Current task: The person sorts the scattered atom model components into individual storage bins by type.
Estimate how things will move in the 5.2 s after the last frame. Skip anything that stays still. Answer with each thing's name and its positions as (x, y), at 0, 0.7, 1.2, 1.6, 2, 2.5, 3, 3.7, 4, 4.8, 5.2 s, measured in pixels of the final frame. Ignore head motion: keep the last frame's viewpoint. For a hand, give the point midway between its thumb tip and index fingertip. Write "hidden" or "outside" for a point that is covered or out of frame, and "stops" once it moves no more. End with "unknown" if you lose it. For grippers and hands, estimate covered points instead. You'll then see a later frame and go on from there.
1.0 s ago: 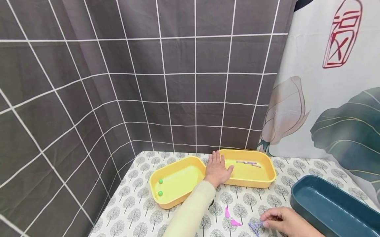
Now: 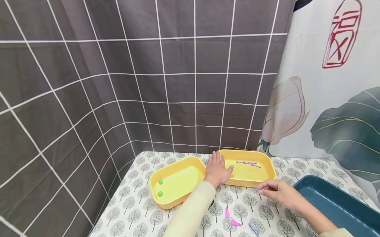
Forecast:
short purple bond stick: (256, 189) (255, 170) (254, 164) (254, 163) (247, 171) stops
right hand: (262, 193) (261, 173) (262, 166) (261, 163) (260, 161) (261, 168) (265, 185) (263, 213) (261, 223) (257, 236) (256, 234)

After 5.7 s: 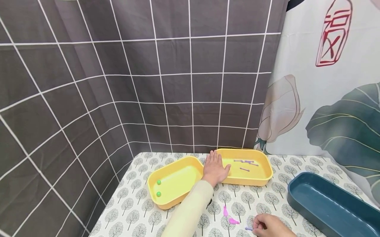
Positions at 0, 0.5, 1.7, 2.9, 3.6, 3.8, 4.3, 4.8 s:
purple bond stick: (251, 229) (250, 220) (255, 192) (255, 168) (255, 160) (255, 159) (258, 161) (255, 165)
right hand: (257, 232) (256, 224) (262, 196) (262, 170) (262, 161) (262, 160) (263, 157) (267, 157)

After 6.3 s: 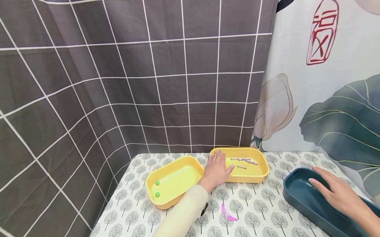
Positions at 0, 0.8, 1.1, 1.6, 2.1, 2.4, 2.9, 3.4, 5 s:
pink teardrop orbital piece: (223, 209) (223, 209) (223, 209) (223, 209) (223, 209) (224, 209) (225, 210) (228, 208) (262, 199)
left hand: (231, 159) (246, 178) (246, 192) (235, 201) (227, 204) (227, 207) (226, 209) (227, 208) (263, 202)
right hand: (316, 172) (342, 185) (347, 187) (355, 192) unknown

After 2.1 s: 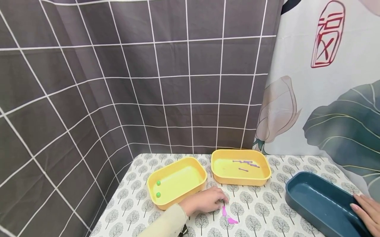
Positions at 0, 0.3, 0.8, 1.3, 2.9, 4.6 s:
pink teardrop orbital piece: (224, 211) (224, 211) (226, 213) (229, 210) (264, 203) (319, 193)
left hand: (228, 207) (227, 209) (227, 211) (228, 210) (264, 205) (321, 192)

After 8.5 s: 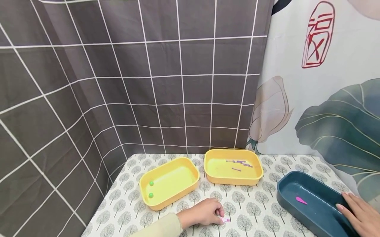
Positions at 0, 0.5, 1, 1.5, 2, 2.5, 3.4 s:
pink teardrop orbital piece: (226, 220) (225, 221) (227, 222) (236, 213) (251, 209) (267, 203) hidden
left hand: (225, 223) (225, 225) (226, 225) (236, 216) (250, 211) (267, 205) unknown

